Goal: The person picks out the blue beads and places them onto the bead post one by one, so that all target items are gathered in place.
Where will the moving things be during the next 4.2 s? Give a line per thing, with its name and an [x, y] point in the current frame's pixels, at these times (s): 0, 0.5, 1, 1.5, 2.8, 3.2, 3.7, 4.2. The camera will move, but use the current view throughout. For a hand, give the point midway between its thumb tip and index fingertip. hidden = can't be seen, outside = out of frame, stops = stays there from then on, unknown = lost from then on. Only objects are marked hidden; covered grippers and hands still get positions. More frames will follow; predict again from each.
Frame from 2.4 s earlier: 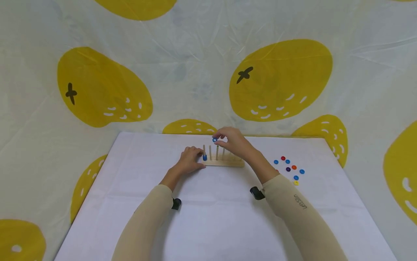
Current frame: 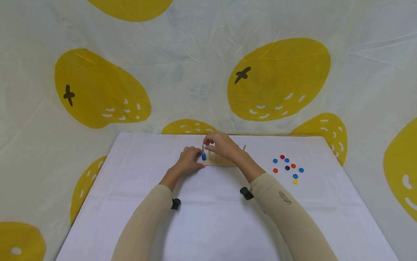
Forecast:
blue bead: [295, 176] [295, 176] [295, 176] [295, 176] [296, 176] [296, 176] [296, 176] [294, 166]
right hand: [208, 147] [217, 144] [246, 146] [281, 158] [299, 178] [300, 179] [300, 178] [297, 168]

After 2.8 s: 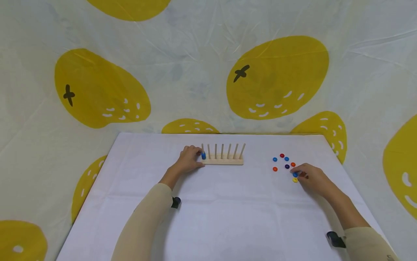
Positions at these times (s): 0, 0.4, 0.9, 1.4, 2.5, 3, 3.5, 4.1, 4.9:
blue bead: [295, 175] [295, 175] [295, 174] [293, 164] [242, 142] [218, 141] [205, 141] [203, 144] [202, 145]
right hand: [299, 177] [299, 177] [299, 176] [297, 166] [246, 144] [222, 143] [209, 143] [205, 146] [206, 147]

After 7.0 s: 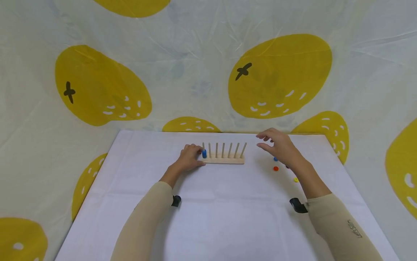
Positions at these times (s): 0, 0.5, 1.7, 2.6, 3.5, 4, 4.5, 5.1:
blue bead: [301, 168] [301, 168] [302, 167] [302, 166] [280, 149] [259, 139] [234, 136] [210, 139]
right hand: [262, 142] [293, 151] [306, 169] [306, 168] [284, 152] [263, 141] [237, 137] [214, 141]

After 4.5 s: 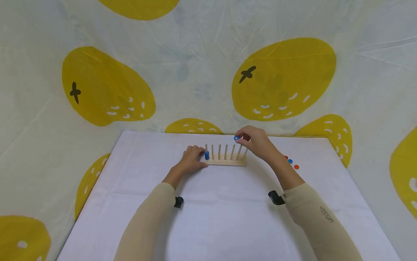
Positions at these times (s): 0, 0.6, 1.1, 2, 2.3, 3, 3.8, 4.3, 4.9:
blue bead: [237, 138] [213, 141] [207, 143] [206, 145] [207, 145] [207, 152] stops
right hand: [240, 140] [217, 143] [210, 144] [209, 146] [210, 147] [214, 144] [255, 144] [278, 154] [283, 162]

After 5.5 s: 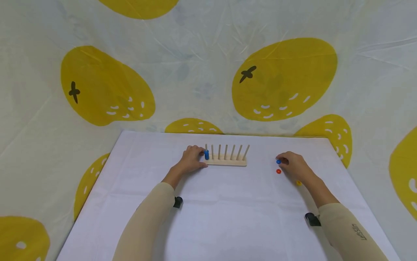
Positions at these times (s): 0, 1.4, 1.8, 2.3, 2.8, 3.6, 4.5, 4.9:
blue bead: [278, 162] [268, 148] [256, 141] [239, 137] [216, 139] [207, 143] [206, 145] [206, 150]
right hand: [283, 163] [272, 150] [260, 142] [242, 140] [220, 141] [209, 145] [210, 147] [213, 145]

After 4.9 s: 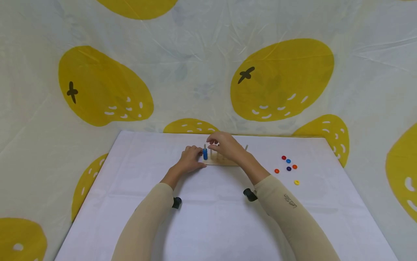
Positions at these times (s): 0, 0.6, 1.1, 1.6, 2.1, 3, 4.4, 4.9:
blue bead: [288, 161] [288, 161] [288, 161] [288, 161] [288, 161] [289, 160] [256, 142] [235, 142]
right hand: [212, 146] [238, 147] [271, 151] [289, 156] [293, 160] [292, 163] [260, 143] [240, 143]

